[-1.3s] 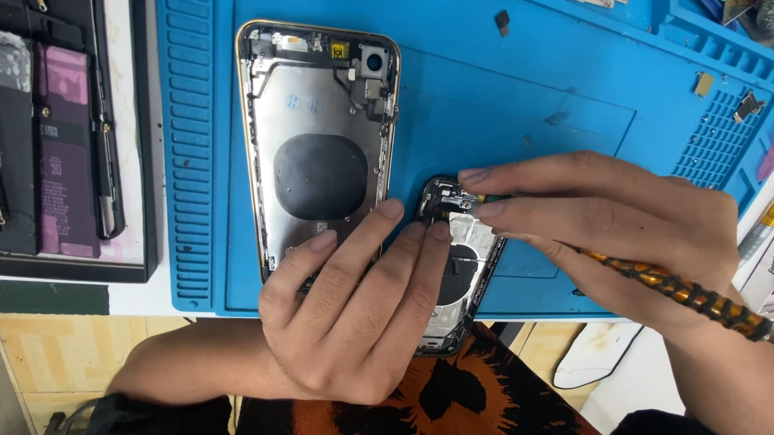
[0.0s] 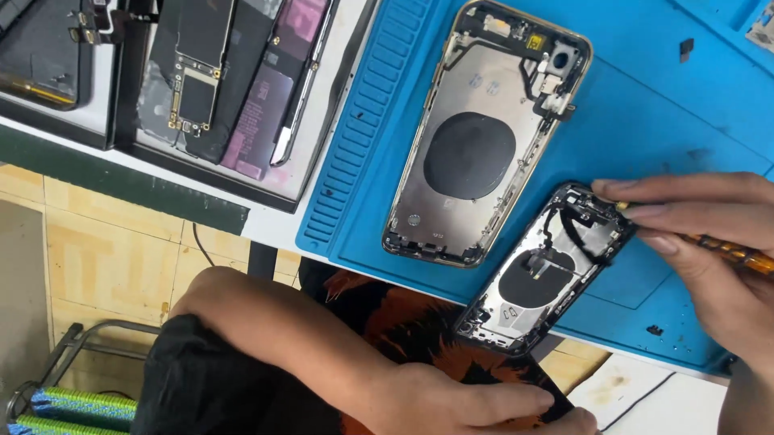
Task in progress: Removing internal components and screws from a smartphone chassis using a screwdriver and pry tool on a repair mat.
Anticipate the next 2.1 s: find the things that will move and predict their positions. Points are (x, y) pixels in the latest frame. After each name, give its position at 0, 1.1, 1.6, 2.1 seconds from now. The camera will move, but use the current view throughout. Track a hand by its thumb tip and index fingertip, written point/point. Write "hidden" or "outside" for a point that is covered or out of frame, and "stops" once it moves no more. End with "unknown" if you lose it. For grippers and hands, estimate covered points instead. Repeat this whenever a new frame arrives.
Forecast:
orange and black patterned screwdriver: (714, 245) (650, 319) (644, 298) (641, 303)
right hand: (640, 236)/(616, 183) (656, 334)/(610, 290) (647, 314)/(604, 267) (652, 327)/(598, 275)

